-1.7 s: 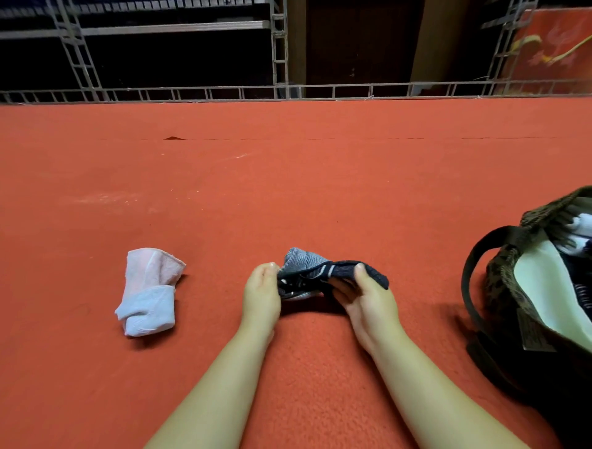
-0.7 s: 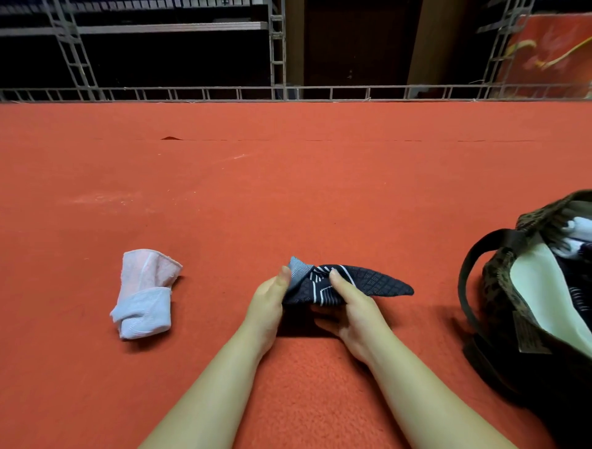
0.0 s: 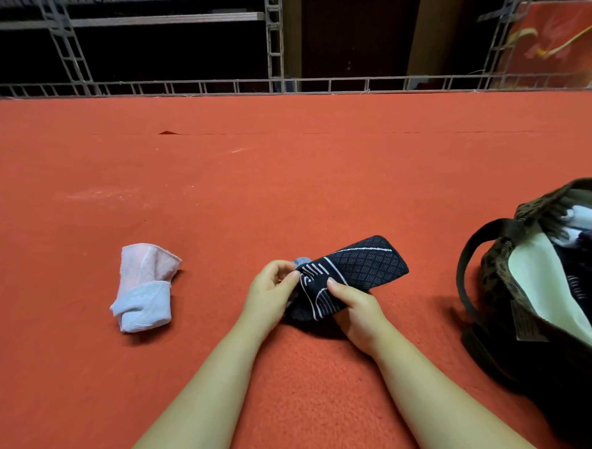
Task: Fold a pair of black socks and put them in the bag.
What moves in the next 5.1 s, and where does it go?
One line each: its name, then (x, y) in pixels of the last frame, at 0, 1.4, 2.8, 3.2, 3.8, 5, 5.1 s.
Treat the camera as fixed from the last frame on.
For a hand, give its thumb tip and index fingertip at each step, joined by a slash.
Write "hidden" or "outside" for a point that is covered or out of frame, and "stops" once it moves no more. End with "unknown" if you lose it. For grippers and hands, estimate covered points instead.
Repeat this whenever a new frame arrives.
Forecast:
black sock with white line pattern: (340, 276) (354, 273) (331, 318) (333, 165) (333, 318) stops
left hand: (296, 273)/(300, 270) (266, 251)/(266, 267) (316, 265)/(318, 264) (312, 153)/(311, 155) (311, 305)/(315, 311) (311, 304)/(308, 313) (309, 296)/(309, 306)
right hand: (321, 282)/(304, 274) (376, 257)/(366, 259) (361, 247)/(331, 267) (358, 127)/(351, 139) (354, 278)/(366, 296) (358, 296)/(360, 300) (354, 291)/(365, 292)

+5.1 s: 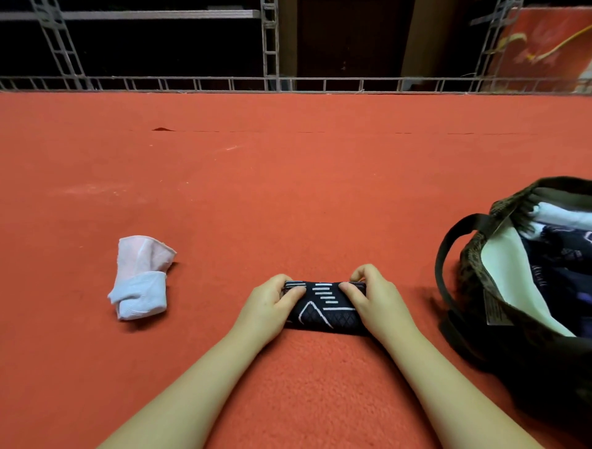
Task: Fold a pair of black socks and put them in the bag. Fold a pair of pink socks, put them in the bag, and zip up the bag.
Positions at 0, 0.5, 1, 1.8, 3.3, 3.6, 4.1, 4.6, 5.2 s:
black sock with white line pattern: (323, 306) (333, 315) (540, 277) outside hidden outside stops
pink sock: (142, 277) (142, 277) (142, 277) hidden (249, 303) (310, 319) (327, 288) (343, 300) (327, 296)
left hand: (299, 286)/(298, 295) (309, 288)/(304, 290) (444, 239)/(434, 232) outside (242, 290)/(222, 309) (285, 278)/(283, 293) (303, 274)/(299, 270) (327, 284)/(320, 291) (261, 269)/(289, 276)
right hand: (341, 282)/(351, 283) (352, 294)/(361, 307) (570, 263)/(591, 214) outside (251, 272)/(269, 244) (319, 284)/(322, 293) (338, 272)/(319, 267) (363, 277)/(324, 280) (375, 292)/(356, 292)

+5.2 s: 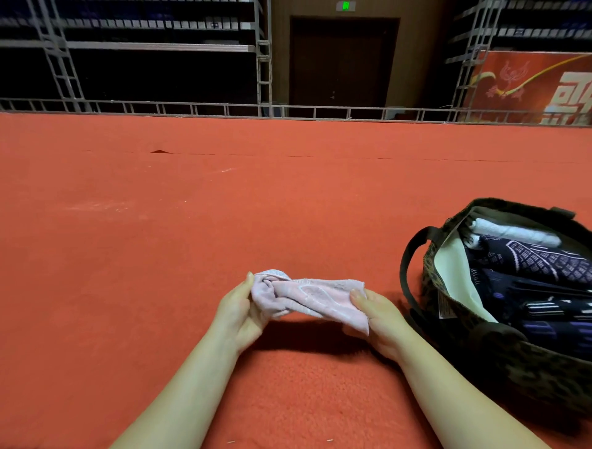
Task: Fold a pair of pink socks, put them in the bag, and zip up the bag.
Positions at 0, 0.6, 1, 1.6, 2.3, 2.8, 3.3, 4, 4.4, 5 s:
pink sock: (309, 298) (305, 288) (274, 319) (332, 294) (341, 288) (314, 271) (316, 321) (311, 320) (319, 324) (330, 319)
left hand: (253, 272)/(276, 278) (269, 232)/(271, 248) (277, 192)/(284, 200) (304, 223)/(297, 205) (302, 220)/(297, 221) unknown
right hand: (347, 291)/(332, 292) (306, 248)/(303, 223) (300, 226)/(293, 224) (331, 196)/(338, 184) (325, 209)/(345, 204) (330, 289)/(321, 271) (328, 304)/(319, 312) (327, 350)/(326, 338) (331, 303)/(335, 305) (338, 299)/(342, 311)

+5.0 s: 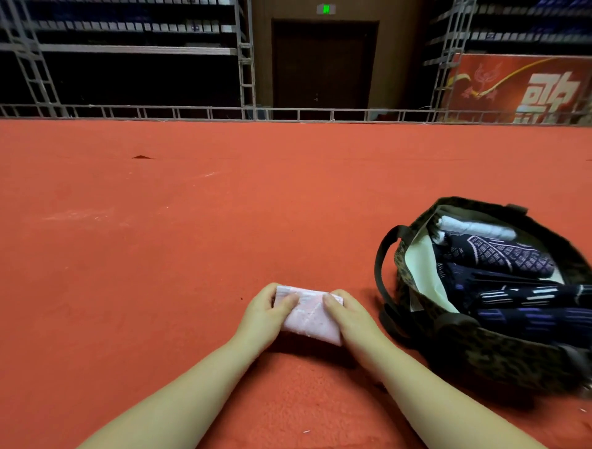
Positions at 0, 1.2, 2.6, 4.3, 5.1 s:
pink sock: (310, 314) outside outside outside outside
leopard-print zip bag: (495, 296) (495, 296) (495, 296) (500, 282) (522, 286)
left hand: (293, 294)/(293, 298) (526, 311)/(521, 304) (504, 271)/(509, 261) (555, 308)/(563, 289) outside
right hand: (317, 294)/(321, 306) (523, 270)/(556, 266) outside outside outside

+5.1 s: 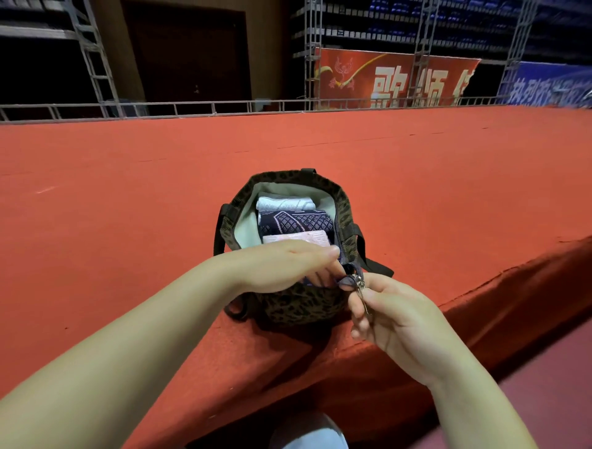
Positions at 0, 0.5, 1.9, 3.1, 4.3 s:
leopard-print zip bag: (291, 250) (285, 249) (287, 249) (286, 248) (288, 264)
left hand: (347, 251)/(351, 283) (305, 257)/(306, 277) (309, 245)/(294, 255) (301, 212)/(286, 217) (221, 160)/(209, 171)
right hand: (350, 296)/(334, 290) (340, 286)/(332, 293) (320, 292)/(336, 345) (304, 240)/(333, 253) (266, 202)/(286, 211)

